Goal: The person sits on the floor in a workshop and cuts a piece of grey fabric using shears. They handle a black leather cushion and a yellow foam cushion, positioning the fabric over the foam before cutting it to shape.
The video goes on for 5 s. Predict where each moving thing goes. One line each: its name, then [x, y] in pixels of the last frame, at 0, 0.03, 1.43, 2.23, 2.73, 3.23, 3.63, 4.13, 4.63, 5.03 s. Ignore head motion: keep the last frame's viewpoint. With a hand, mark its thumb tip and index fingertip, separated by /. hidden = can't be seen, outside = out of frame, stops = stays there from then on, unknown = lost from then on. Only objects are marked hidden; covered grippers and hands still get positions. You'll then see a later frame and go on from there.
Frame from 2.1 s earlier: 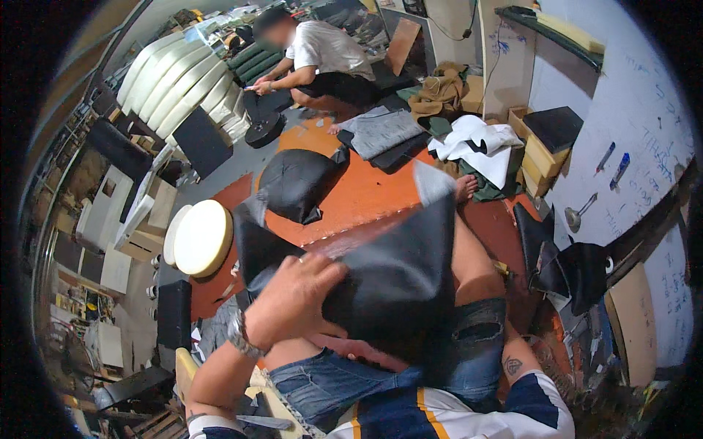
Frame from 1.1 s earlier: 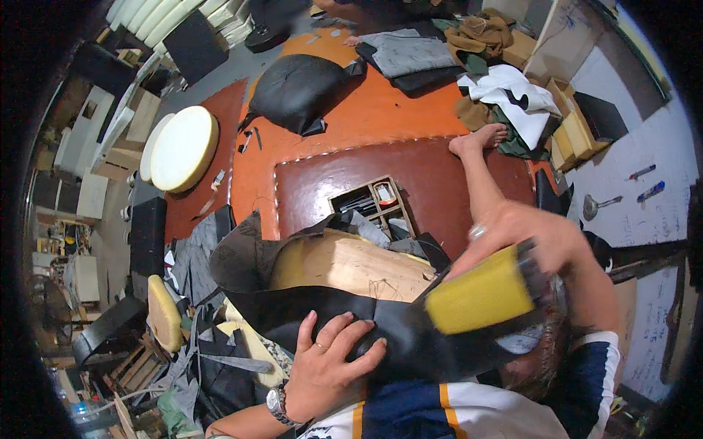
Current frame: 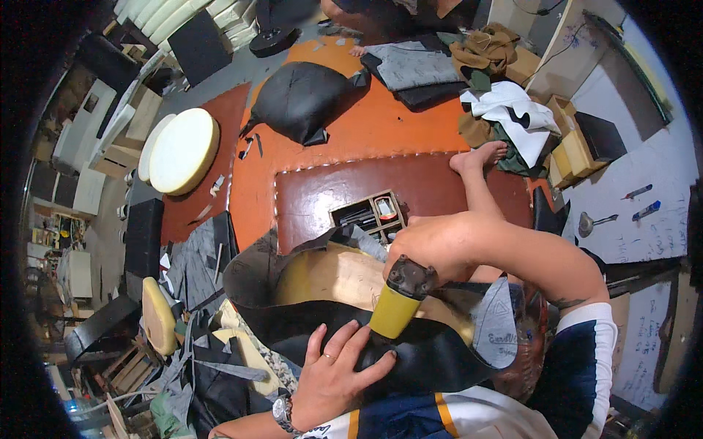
black tufted leather cushion: [351, 313] [352, 308] [369, 241] [371, 241] [381, 235] [387, 228] [372, 157] [298, 92] stops
left hand: [367, 381]/[394, 357] [367, 380]/[394, 355] [280, 228]/[291, 240] [290, 214]/[295, 236] [296, 209]/[302, 230] [295, 204]/[306, 223] [161, 234]/[189, 181] [185, 235]/[197, 220] [184, 244]/[195, 229] [206, 246]/[212, 240]
right hand: [426, 278]/[406, 274] [425, 279]/[406, 273] [518, 237]/[526, 226] [408, 226]/[425, 201] [448, 230]/[438, 242] [445, 234]/[436, 239] [457, 179]/[434, 175] [333, 87]/[346, 91] [447, 259]/[447, 268] [430, 253]/[437, 251]

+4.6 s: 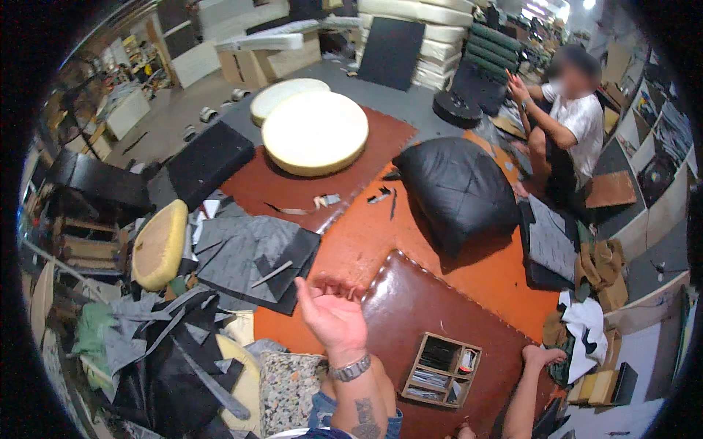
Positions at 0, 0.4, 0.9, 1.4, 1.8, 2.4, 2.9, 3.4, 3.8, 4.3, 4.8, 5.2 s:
yellow foam cushion with wooden base: [160, 245] [160, 245] [160, 245] [160, 245] [160, 245] [160, 248] [161, 248] [174, 198] [247, 229] [266, 200] [451, 373] [448, 376]
left hand: [294, 281]/[323, 279] [336, 323]/[340, 315] [371, 383]/[359, 362] [234, 323]/[221, 316] [227, 331]/[215, 321] [155, 270]/[159, 279] [154, 262]/[153, 270] [155, 217]/[143, 198] [227, 281]/[218, 247] [258, 232]/[250, 201] [387, 407]/[420, 379] [427, 431]/[442, 408]
right hand: [461, 415]/[453, 420] [452, 403]/[456, 402] [457, 411]/[460, 411] [413, 401]/[417, 399] [316, 342]/[334, 301] [308, 351]/[334, 310] [306, 349]/[324, 311] [302, 351]/[323, 309] [317, 327]/[334, 308] [456, 397]/[454, 397] [506, 393]/[492, 382] [479, 399]/[496, 393]

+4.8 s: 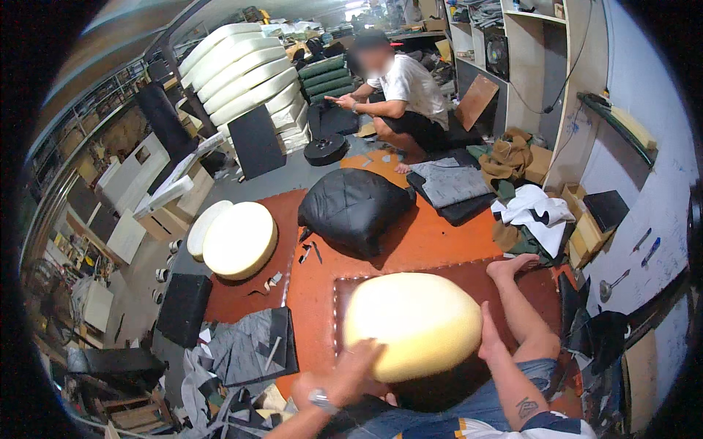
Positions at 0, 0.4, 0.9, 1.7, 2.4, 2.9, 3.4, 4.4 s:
yellow foam cushion with wooden base: [412, 326] [431, 333] [428, 320] stops
left hand: [380, 378]/[379, 342] [434, 379]/[434, 355] [502, 338]/[501, 322] [491, 314]/[486, 312] [360, 401]/[361, 412] [361, 394]/[359, 409] [369, 402]/[366, 413] outside
right hand: [483, 309]/[473, 311] [475, 330]/[493, 316] [484, 337]/[490, 330] [474, 356]/[478, 352] [461, 344]/[490, 321] stops

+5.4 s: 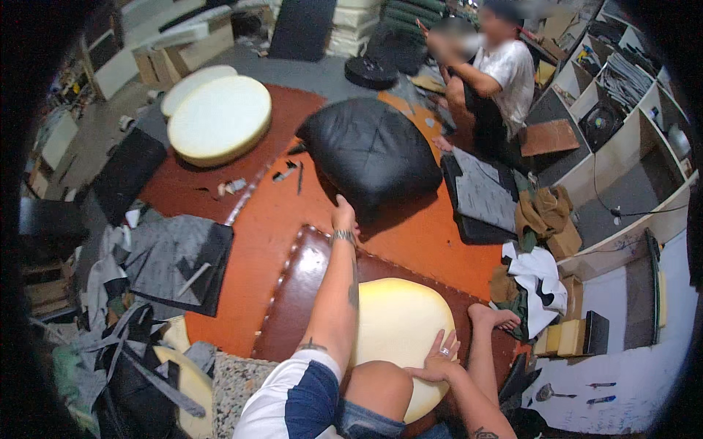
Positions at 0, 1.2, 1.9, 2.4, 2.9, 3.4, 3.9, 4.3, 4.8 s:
left hand: [338, 196]/[351, 214] [391, 213]/[373, 226] [379, 227]/[342, 216] [370, 210]/[379, 185] [372, 206]/[378, 191] [376, 205]/[375, 198] [373, 208]/[372, 201] [374, 210]/[372, 202] [378, 215]/[376, 202]

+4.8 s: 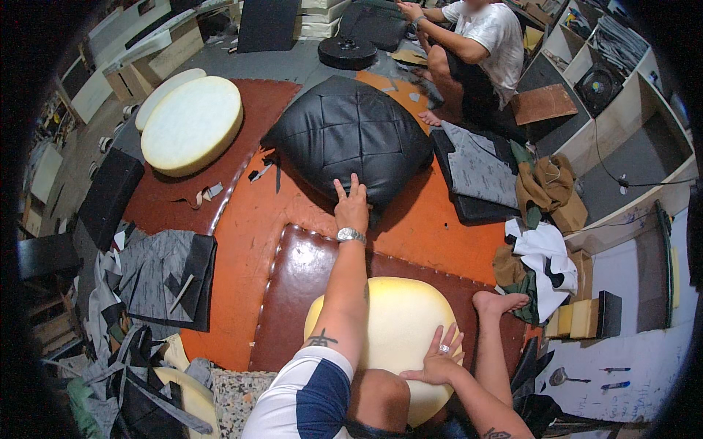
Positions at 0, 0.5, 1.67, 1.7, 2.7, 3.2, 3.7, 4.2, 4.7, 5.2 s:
grey-backed black leather cover: [165, 278] [165, 278] [165, 278] [165, 278] [165, 278] [165, 278] [160, 283] [136, 331] outside outside
left hand: [364, 204]/[360, 190] [367, 204]/[337, 171] [367, 204]/[368, 211] [367, 203]/[368, 210] [364, 199]/[365, 200] [354, 212]/[340, 223] [202, 312]/[198, 315] [121, 340]/[143, 338] outside outside

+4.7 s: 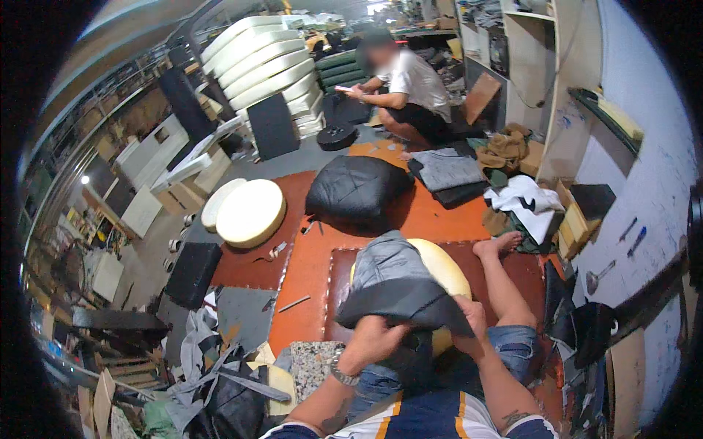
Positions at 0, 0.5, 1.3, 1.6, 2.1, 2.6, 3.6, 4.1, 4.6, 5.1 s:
grey-backed black leather cover: [398, 291] [372, 281] [410, 292] [419, 289] [410, 289] [413, 292] [409, 290] [408, 293] stops
left hand: [409, 324]/[410, 310] [382, 296]/[384, 289] [376, 312]/[385, 308] [393, 359]/[397, 345] [382, 341]/[393, 328] [376, 335]/[392, 330] [392, 328]/[391, 326] [390, 330]/[393, 327] [389, 336]/[395, 340] [409, 425]/[443, 394]
right hand: [437, 319]/[438, 307] [427, 370]/[419, 355] [461, 312]/[462, 309] [456, 309]/[461, 296] [421, 345]/[402, 365] [418, 344]/[391, 360] [416, 341]/[411, 327] [418, 345]/[411, 330] [419, 345]/[414, 332] [431, 346]/[425, 342]

